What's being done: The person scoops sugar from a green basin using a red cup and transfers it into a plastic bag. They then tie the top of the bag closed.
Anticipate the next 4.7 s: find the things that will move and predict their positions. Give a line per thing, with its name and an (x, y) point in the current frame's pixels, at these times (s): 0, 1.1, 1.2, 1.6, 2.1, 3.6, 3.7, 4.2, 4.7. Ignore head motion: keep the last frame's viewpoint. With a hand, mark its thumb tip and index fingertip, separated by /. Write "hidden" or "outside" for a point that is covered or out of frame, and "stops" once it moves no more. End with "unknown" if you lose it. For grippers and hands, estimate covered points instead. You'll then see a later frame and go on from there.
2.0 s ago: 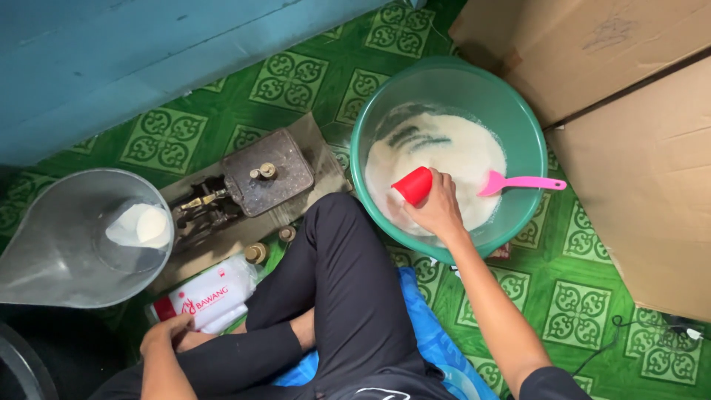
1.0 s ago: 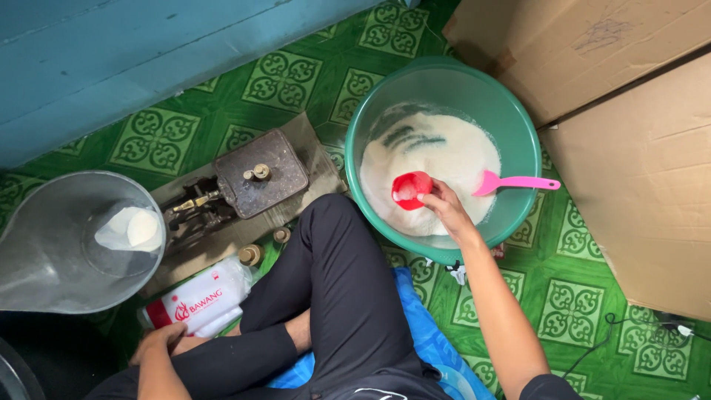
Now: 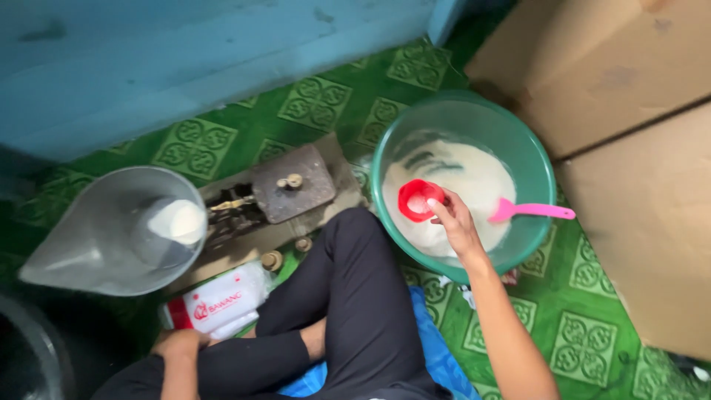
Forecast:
red plastic cup: (421, 200) (180, 205) (176, 204) (170, 203) (157, 208) (145, 211) stops
left hand: (213, 339)/(176, 329) (171, 338)/(176, 336) (165, 345)/(170, 340) (180, 345)/(180, 350) (192, 341)/(190, 348) (186, 346)/(186, 348) stops
right hand: (432, 201)/(431, 190) (168, 228)/(205, 173) (166, 227)/(199, 170) (160, 233)/(190, 170) (148, 239)/(177, 175) (148, 248)/(159, 178) (149, 248)/(158, 178) (151, 247)/(153, 177) (153, 247)/(150, 179)

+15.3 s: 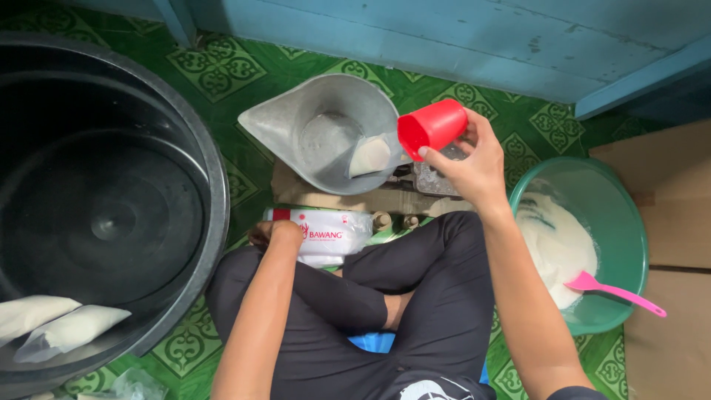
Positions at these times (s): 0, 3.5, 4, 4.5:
red plastic cup: (431, 129) (551, 248) (554, 249) (579, 238)
right hand: (418, 156)/(460, 112) (557, 250)/(560, 252) (565, 253)/(564, 251) (593, 240)/(589, 234)

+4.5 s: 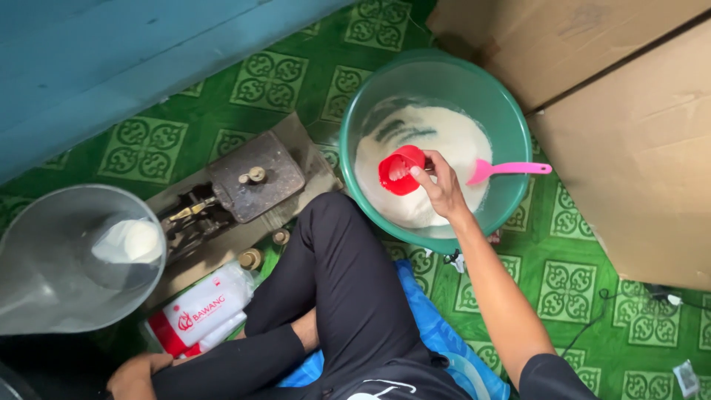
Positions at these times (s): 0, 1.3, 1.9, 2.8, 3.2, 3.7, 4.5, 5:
red plastic cup: (402, 170) (144, 195) (133, 204) (127, 203) (122, 205) (117, 208) (127, 204) (126, 202)
left hand: (170, 381)/(142, 394) (170, 347)/(175, 349) (189, 346)/(194, 348) (196, 340)/(191, 345) (189, 345)/(190, 346) (182, 348)/(182, 349) (190, 341)/(191, 346) (188, 341)/(192, 345)
right hand: (409, 168)/(414, 155) (94, 267)/(103, 194) (93, 279)/(76, 220) (86, 278)/(66, 220) (84, 281)/(61, 225) (80, 283)/(51, 228) (90, 276)/(63, 222) (88, 275)/(65, 218)

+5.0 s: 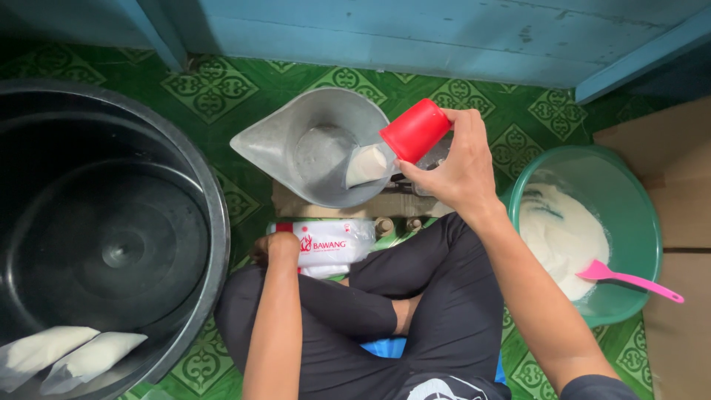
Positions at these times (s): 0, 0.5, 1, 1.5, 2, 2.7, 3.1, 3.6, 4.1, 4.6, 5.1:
red plastic cup: (416, 130) (438, 145) (516, 204) (559, 253) (530, 248) (542, 251) stops
clear plastic bag of sugar: (369, 164) (369, 164) (369, 164) (369, 164) (369, 164) (369, 164) (369, 164) (369, 164) (373, 162) (376, 166) (411, 250)
left hand: (280, 265)/(280, 270) (275, 263)/(275, 271) (286, 254)/(272, 254) (281, 248)/(249, 252) (305, 239)/(277, 247) (348, 255)/(332, 245) (340, 313)/(295, 310) (322, 312)/(285, 306) (317, 311)/(278, 305) (319, 315)/(275, 311) (484, 286)/(428, 238)
right hand: (402, 164)/(441, 117) (451, 155)/(469, 135) (566, 205)/(556, 193) (582, 254)/(600, 254) (549, 247)/(578, 249) (590, 247)/(601, 235) (562, 200)/(568, 186) (440, 150)/(438, 132) (403, 135)/(397, 138) (414, 141)/(409, 139) (482, 230)/(469, 217)

